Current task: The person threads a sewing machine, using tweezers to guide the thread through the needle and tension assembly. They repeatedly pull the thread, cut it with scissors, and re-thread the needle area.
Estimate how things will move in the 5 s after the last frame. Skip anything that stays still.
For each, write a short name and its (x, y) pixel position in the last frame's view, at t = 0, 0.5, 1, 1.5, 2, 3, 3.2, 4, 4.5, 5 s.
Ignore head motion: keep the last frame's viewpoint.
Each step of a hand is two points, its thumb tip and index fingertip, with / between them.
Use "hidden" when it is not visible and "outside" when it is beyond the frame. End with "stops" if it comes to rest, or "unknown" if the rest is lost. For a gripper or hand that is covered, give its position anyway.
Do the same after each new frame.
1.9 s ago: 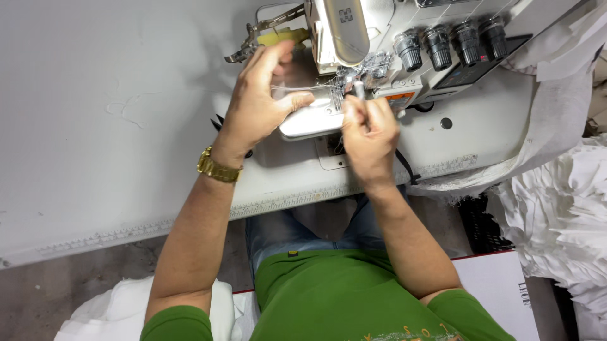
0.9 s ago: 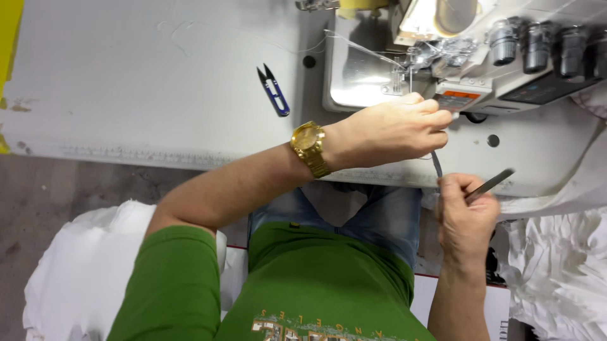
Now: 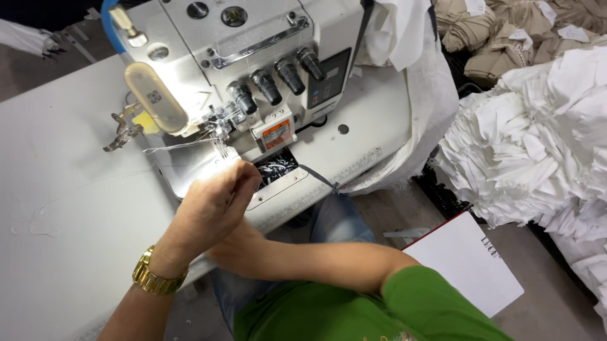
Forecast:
metal tweezers: (313, 180) (297, 181) (317, 137) (294, 185) (264, 161) (291, 143) (298, 146) (265, 189) (260, 184) (263, 182)
blue thread snips: (219, 199) (310, 183) (297, 153) (255, 214) (230, 183) (259, 144) (267, 147) (225, 203) (221, 197) (223, 187)
white sewing thread: (220, 149) (219, 148) (248, 166) (212, 148) (199, 147) (236, 156) (208, 148) (203, 153) (206, 162) (189, 155)
left hand: (255, 181)/(254, 186) (262, 188)/(262, 191) (229, 171)/(231, 177) (214, 159)/(219, 165) (210, 163)/(214, 166) (225, 157)/(233, 150) (222, 160)/(229, 156) (211, 165)/(214, 163) (213, 174)/(216, 172) (206, 171)/(213, 171)
right hand: (218, 247)/(206, 246) (272, 198)/(258, 177) (271, 156)/(270, 159) (277, 185)/(253, 212) (243, 158)/(230, 187) (245, 143)/(246, 152) (252, 146)/(253, 157) (241, 186)/(231, 207) (237, 184)/(232, 207) (237, 180)/(230, 205)

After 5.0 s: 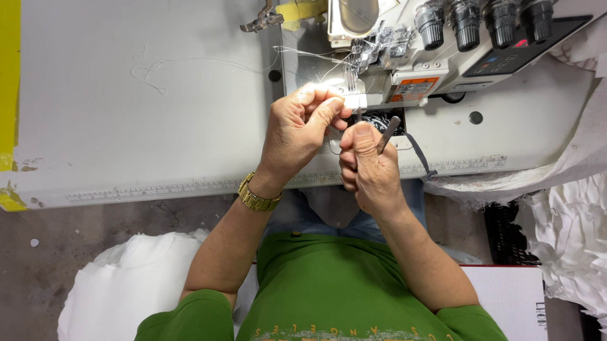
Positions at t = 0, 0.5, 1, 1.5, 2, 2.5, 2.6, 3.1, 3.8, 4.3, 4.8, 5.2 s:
metal tweezers: (386, 137) (365, 152) (387, 158) (424, 169) (409, 144) (368, 125) (366, 124) (365, 127) (363, 127) (390, 132) (384, 117) (382, 113)
blue thread snips: (359, 123) (351, 134) (298, 119) (257, 106) stops
white sewing thread: (332, 74) (333, 67) (319, 68) (344, 70) (342, 73) (333, 81) (335, 81) (335, 82) (336, 80) (347, 77) stops
left hand: (340, 99)/(346, 102) (325, 79)/(329, 83) (290, 69)/(292, 85) (330, 68)/(337, 70) (331, 50)/(342, 45) (330, 59)/(337, 53) (331, 61)/(338, 55) (329, 62)/(339, 56) (331, 63)/(341, 55) (278, 59)/(239, 22) (343, 57)/outside (338, 62)/outside
right hand: (362, 123)/(339, 144) (342, 142)/(333, 149) (284, 143)/(279, 138) (390, 142)/(380, 129) (372, 110)/(375, 99) (344, 102)/(360, 86) (341, 101)/(356, 88) (337, 100)/(345, 90) (339, 99)/(345, 90) (368, 103)/(371, 93) (363, 89)/(365, 80) (362, 87)/(366, 76)

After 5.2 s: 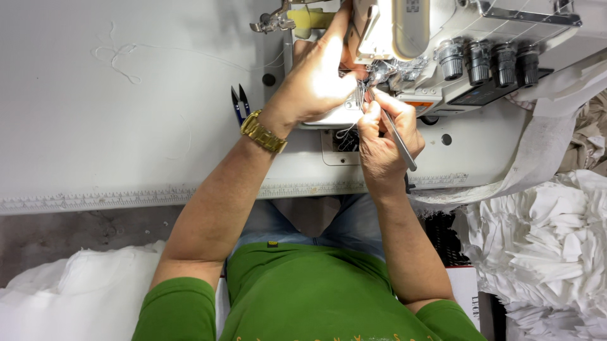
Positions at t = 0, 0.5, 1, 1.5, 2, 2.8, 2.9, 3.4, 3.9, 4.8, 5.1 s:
metal tweezers: (394, 131) (389, 133) (388, 131) (387, 131) (384, 132) (382, 133) (381, 133) (384, 134) stops
left hand: (353, 76)/outside (359, 75)/outside (359, 77)/(358, 7) (357, 78)/(357, 13) (358, 77)/(357, 2) (357, 71)/(363, 16) (358, 71)/(363, 12) (359, 70)/(359, 36) (359, 70)/(360, 31) (355, 74)/(363, 28) (358, 72)/(365, 27)

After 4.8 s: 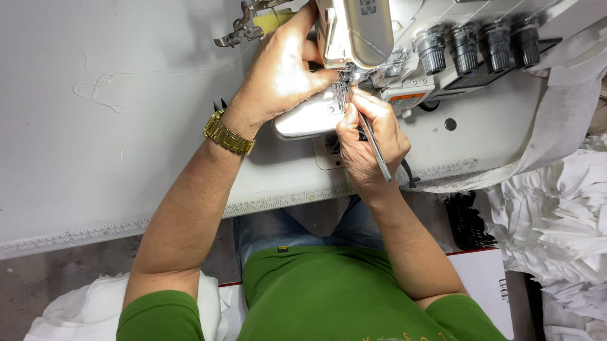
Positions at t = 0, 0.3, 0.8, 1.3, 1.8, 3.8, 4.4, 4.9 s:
metal tweezers: (371, 138) (370, 138) (371, 137) (388, 133) (385, 147) hidden (392, 124) (375, 138)
white sewing thread: (345, 85) (346, 84) (345, 84) (318, 68) (291, 66) (330, 76) (347, 112) (340, 127)
left hand: (330, 76)/(331, 25) (333, 74)/(332, 24) (331, 72)/(327, 30) (291, 74)/outside (238, 61)/(213, 24) (311, 69)/(309, 81) (338, 112)/(337, 73) (342, 85)/(339, 81)
right hand: (354, 106)/(357, 97) (355, 106)/(356, 98) (355, 106)/(357, 98) (363, 110)/(366, 99) (363, 119)/(365, 109) (443, 295)/(473, 336) (345, 138)/(338, 137) (343, 149)/(331, 147)

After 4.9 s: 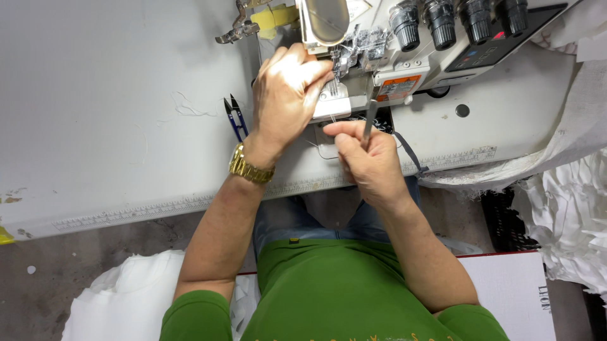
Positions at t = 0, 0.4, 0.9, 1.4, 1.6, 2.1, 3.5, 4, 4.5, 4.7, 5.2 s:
metal tweezers: (369, 123) (391, 138) (409, 204) (529, 213) (541, 206) hidden (365, 144) (385, 130) (375, 120) (372, 118) (390, 117)
blue thread snips: (236, 118) (236, 118) (236, 118) (236, 118) (236, 118) (236, 118) (340, 148) (348, 146) (343, 132) (343, 133) (404, 121)
white sewing thread: (333, 114) (350, 103) (339, 74) (429, 233) (458, 233) (328, 75) (331, 84) (336, 74) (337, 82) (339, 84) (336, 79)
left hand: (333, 71)/(330, 68) (301, 40)/(296, 52) (319, 127)/(343, 128) (342, 111)/(346, 123) (325, 102)/(325, 119) (335, 133)/(352, 128) (323, 99)/(314, 109) (329, 79)/(329, 80) (337, 86)/(340, 87) (335, 90)/(339, 89) (334, 91)/(338, 87)
right hand: (337, 135)/(326, 134) (363, 149)/(355, 153) (383, 215)/(368, 211) (496, 219)/(485, 216) (520, 210)/(517, 205) (224, 167)/(221, 172) (348, 133)/(329, 155) (357, 117)/(333, 131) (347, 111)/(326, 125) (345, 109)/(325, 126) (361, 116)/(345, 132)

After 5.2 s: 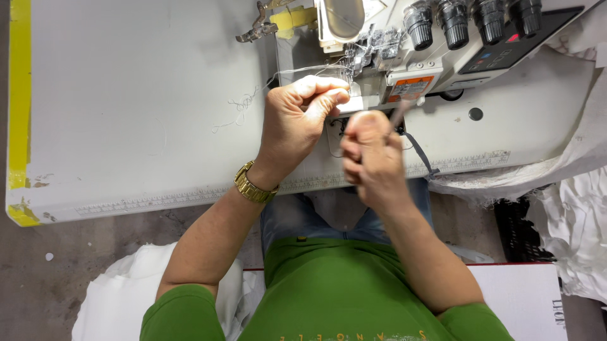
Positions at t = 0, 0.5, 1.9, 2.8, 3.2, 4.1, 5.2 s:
metal tweezers: (397, 117) (453, 135) (394, 141) (351, 130) (349, 130) (380, 134) (382, 117)
blue thread snips: (409, 122) (455, 116) stops
white sewing thread: (345, 79) (324, 73) (325, 89) (325, 93) (323, 93) (341, 81) (346, 74)
left hand: (343, 90)/(347, 86) (305, 90)/(311, 102) (309, 60)/(315, 53) (318, 69)/(323, 60) (316, 68)/(321, 60) (262, 58)/(256, 38) (342, 64)/(333, 25)
right hand: (369, 115)/(353, 131) (464, 130)/(466, 109) (342, 120)/(349, 104) (324, 111)/(331, 98) (322, 109)/(328, 97) (359, 108)/(360, 99) (362, 91)/(362, 80)

